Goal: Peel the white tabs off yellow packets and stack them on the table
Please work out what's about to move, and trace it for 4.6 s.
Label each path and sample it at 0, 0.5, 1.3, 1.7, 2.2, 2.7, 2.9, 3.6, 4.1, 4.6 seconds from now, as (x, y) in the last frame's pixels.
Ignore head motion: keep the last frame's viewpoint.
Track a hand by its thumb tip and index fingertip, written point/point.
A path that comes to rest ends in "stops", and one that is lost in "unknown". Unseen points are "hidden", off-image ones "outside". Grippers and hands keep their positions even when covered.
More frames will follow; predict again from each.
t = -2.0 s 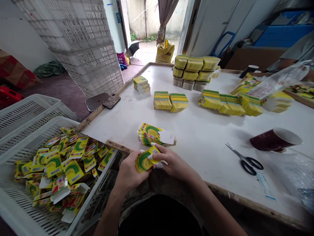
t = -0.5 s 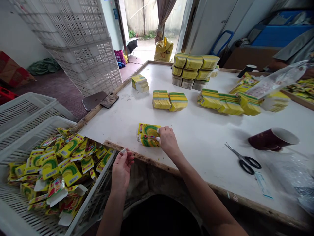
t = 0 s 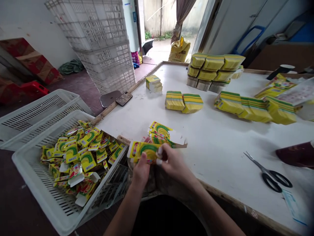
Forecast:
yellow and green carton packet: (146, 152) (143, 151) (148, 155) (147, 157) (157, 154) (160, 161) (166, 164) (164, 161) (159, 164) (158, 161)
left hand: (143, 150)/(147, 145) (137, 147)/(141, 140) (139, 154)/(148, 152) (144, 150)/(143, 150) (126, 146)/(138, 138) (166, 170)/(161, 153) (167, 173)/(163, 153) (160, 167)/(156, 149) (160, 172)/(156, 156) (158, 169)/(156, 154)
right hand: (159, 159)/(162, 155) (153, 165)/(157, 165) (149, 168)/(156, 158) (149, 168)/(150, 164) (166, 156)/(158, 156) (171, 157)/(174, 139) (168, 156)/(164, 145) (164, 159)/(156, 146) (162, 172)/(158, 167) (160, 165)/(156, 155)

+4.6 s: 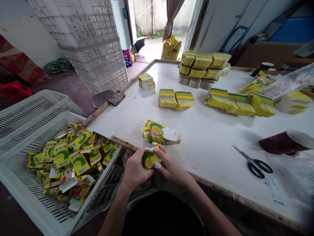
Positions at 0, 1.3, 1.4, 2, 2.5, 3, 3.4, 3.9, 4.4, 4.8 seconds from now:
yellow and green carton packet: (151, 159) (54, 179) stops
yellow and green carton packet: hidden hidden hidden hidden hidden hidden (156, 135) (156, 135) (158, 134) (138, 151)
left hand: (153, 166)/(150, 152) (115, 144)/(116, 144) (121, 145)/(119, 145) (133, 147)/(132, 145) (136, 147)/(135, 146) (139, 146)/(138, 144) (141, 146)/(140, 144) (143, 147)/(142, 145) (145, 148)/(144, 145) (127, 145)/(137, 138)
right hand: (155, 162)/(149, 153) (171, 132)/(169, 128) (165, 131)/(164, 128) (162, 135)/(162, 132) (164, 139)/(163, 136) (156, 144)/(153, 129) (166, 142)/(162, 133) (169, 142)/(165, 137) (168, 143)/(168, 138) (150, 161)/(151, 156)

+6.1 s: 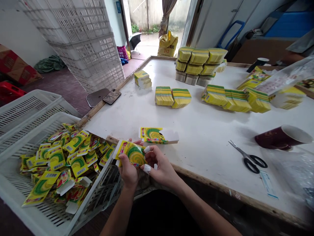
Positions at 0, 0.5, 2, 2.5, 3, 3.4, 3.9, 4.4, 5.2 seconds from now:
yellow and green carton packet: (132, 154) (132, 154) (131, 158) (131, 158) (147, 150) (148, 148) (147, 160) (158, 164) (153, 160)
left hand: (121, 152)/(129, 140) (118, 153)/(129, 141) (121, 149)/(129, 150) (118, 150)/(130, 148) (141, 148)/(145, 144) (141, 147)/(143, 145) (126, 157)/(132, 138) (162, 173)/(155, 148) (157, 166)/(149, 146)
right hand: (140, 168)/(145, 154) (140, 172)/(141, 151) (139, 173)/(136, 158) (135, 175)/(133, 162) (151, 152)/(146, 145) (153, 150)/(148, 155) (161, 155)/(151, 159) (159, 153)/(154, 144) (155, 160)/(147, 146)

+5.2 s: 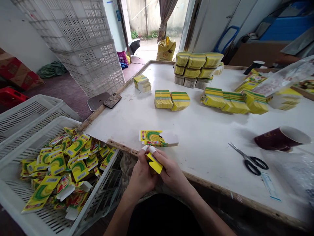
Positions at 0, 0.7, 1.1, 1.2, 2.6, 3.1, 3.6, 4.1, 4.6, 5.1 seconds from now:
yellow and green carton packet: (154, 163) (150, 158) (149, 158) (148, 160) (52, 183) stops
yellow and green carton packet: (154, 136) (154, 136) (154, 136) (154, 136) (131, 162) (142, 160) (145, 155) (146, 153) (143, 159) (144, 168)
left hand: (157, 169)/(149, 149) (153, 165)/(146, 153) (152, 168)/(147, 153) (150, 168)/(144, 153) (121, 156)/(133, 154) (135, 155)/(141, 153) (139, 155)/(144, 153) (140, 155)/(145, 152) (137, 154)/(140, 153) (132, 153)/(134, 155)
right hand: (156, 164)/(147, 149) (154, 165)/(153, 160) (154, 160)/(153, 148) (154, 161)/(154, 144) (136, 180)/(141, 161) (143, 168)/(141, 157) (149, 160)/(146, 157) (150, 157)/(148, 158) (149, 162)/(150, 168) (151, 171)/(153, 179)

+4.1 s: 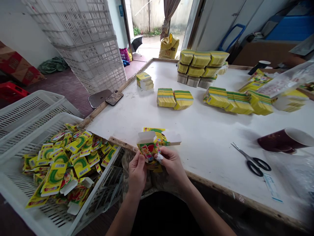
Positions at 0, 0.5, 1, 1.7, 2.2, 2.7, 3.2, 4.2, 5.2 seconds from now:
yellow and green carton packet: (150, 151) (146, 157) (147, 166) (150, 158) (159, 162) (161, 165) (160, 166) (160, 164) (161, 163)
left hand: (143, 153)/(147, 150) (139, 151)/(142, 151) (135, 151)/(136, 152) (155, 165)/(147, 147) (162, 170)/(152, 149) (164, 172)/(158, 152) (161, 174)/(158, 155) (161, 172)/(156, 151) (161, 172)/(158, 149)
right hand: (153, 155)/(151, 156) (151, 160)/(152, 166) (153, 169)/(155, 177) (162, 158)/(154, 150) (173, 152)/(153, 152) (169, 149)/(153, 150) (155, 161)/(151, 149) (157, 158)/(151, 147) (161, 152)/(154, 144)

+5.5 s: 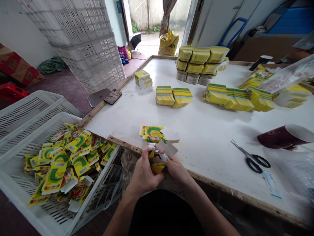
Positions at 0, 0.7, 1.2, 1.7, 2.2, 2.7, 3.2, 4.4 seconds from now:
yellow and green carton packet: (158, 161) (152, 161) (149, 157) (149, 157) (80, 139) (60, 140) stops
yellow and green carton packet: (155, 132) (155, 132) (155, 132) (155, 132) (155, 132) (152, 133) (139, 142) (143, 160)
left hand: (159, 170)/(155, 148) (158, 163)/(148, 149) (152, 163)/(147, 150) (153, 165)/(148, 149) (107, 149)/(84, 144) (142, 155)/(138, 146) (133, 146)/(139, 141) (152, 166)/(147, 150)
right hand: (160, 150)/(150, 144) (156, 161)/(145, 147) (157, 159)/(149, 153) (157, 161)/(149, 149) (166, 139)/(160, 132) (166, 140)/(158, 132) (149, 156)/(151, 141) (156, 156)/(156, 139)

